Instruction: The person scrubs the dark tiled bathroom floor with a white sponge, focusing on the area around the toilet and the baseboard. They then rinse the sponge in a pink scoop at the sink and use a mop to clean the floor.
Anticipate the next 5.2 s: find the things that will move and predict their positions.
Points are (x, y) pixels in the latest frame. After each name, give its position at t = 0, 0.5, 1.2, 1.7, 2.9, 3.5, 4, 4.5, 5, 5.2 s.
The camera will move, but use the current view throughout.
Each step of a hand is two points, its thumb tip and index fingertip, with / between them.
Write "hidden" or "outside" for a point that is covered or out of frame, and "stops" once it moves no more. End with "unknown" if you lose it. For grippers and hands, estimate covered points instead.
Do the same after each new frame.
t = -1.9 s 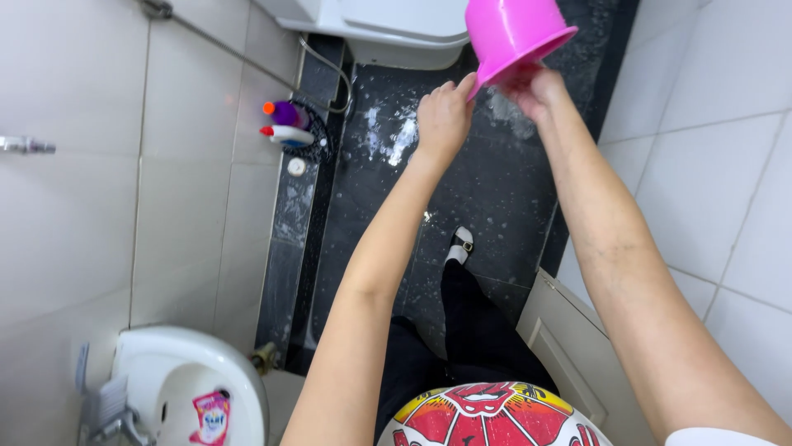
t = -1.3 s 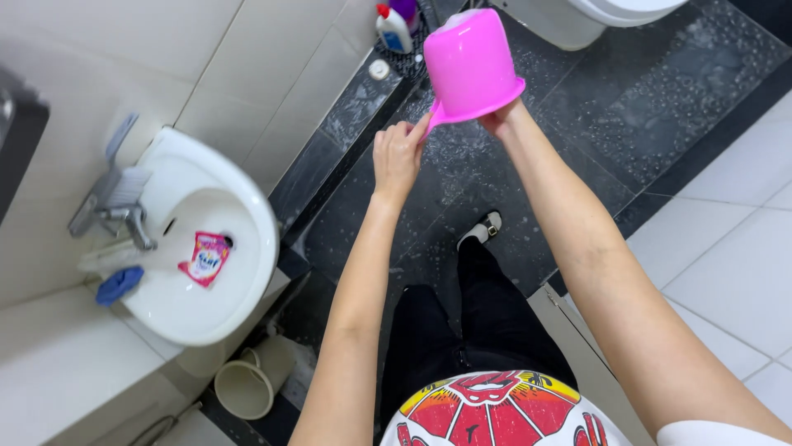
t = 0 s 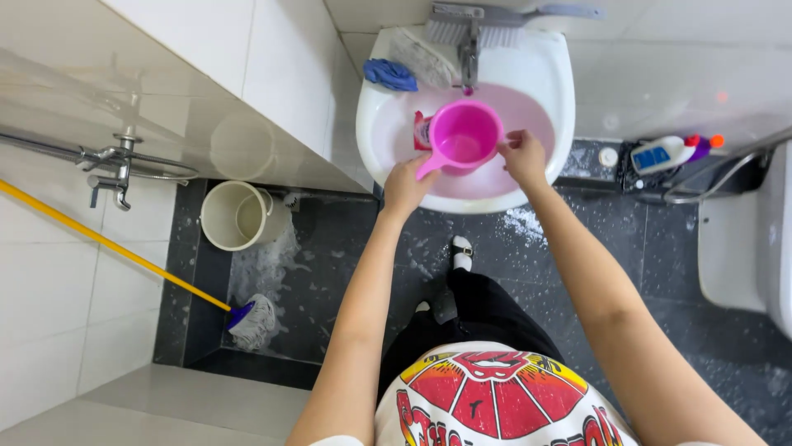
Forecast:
pink plastic water scoop: (464, 136) (431, 144) stops
yellow-handled string mop: (136, 259) (136, 259) (136, 259) (136, 259) (79, 333) outside outside outside (553, 415) (571, 425)
left hand: (438, 173)/(431, 154) (364, 176)/(355, 171) (128, 285)/(119, 278) (13, 284)/(5, 282) (34, 347)/(46, 349) outside outside outside outside outside
right hand: (500, 142)/(508, 138) (357, 159)/(350, 148) (117, 290)/(111, 284) outside outside outside unknown

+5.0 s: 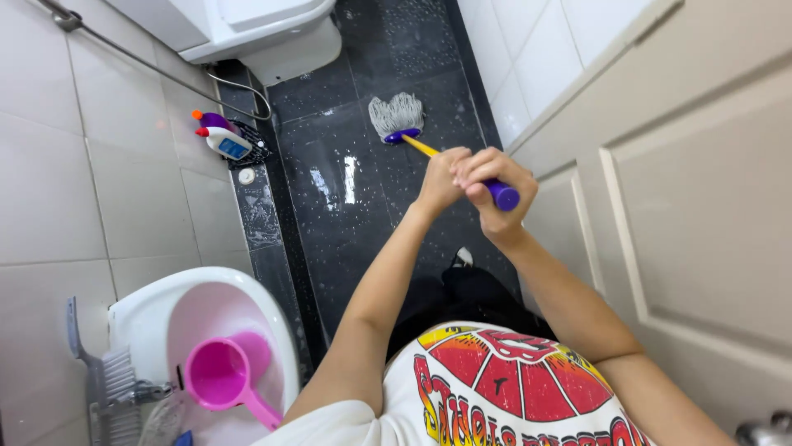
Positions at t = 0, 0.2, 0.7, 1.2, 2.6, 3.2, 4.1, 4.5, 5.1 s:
yellow-handled string mop: (436, 155) (441, 117) outside outside (436, 92) (445, 110) (316, 22) outside (296, 45)
left hand: (475, 170)/(462, 169) (467, 120)/(456, 121) outside outside (454, 87)/(449, 96) (466, 91)/(462, 112) (340, 23)/(338, 34) outside/(323, 4) (314, 46)/(313, 58)
right hand: (463, 186)/(467, 185) (465, 98)/(473, 117) outside outside (472, 59)/(478, 77) (520, 16)/(526, 41) outside/(351, 1) outside (303, 32)/(318, 32)

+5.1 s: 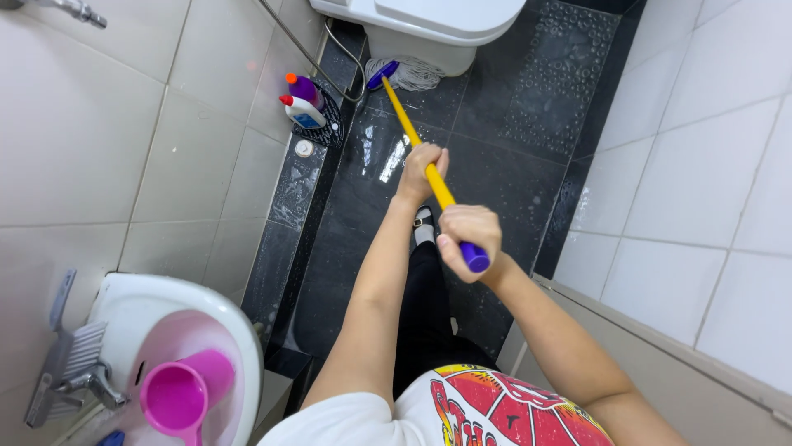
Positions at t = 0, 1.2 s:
yellow-handled string mop: (428, 170) (505, 347)
left hand: (445, 150)/(436, 162) (548, 341)/(520, 341)
right hand: (446, 235)/(462, 245) outside

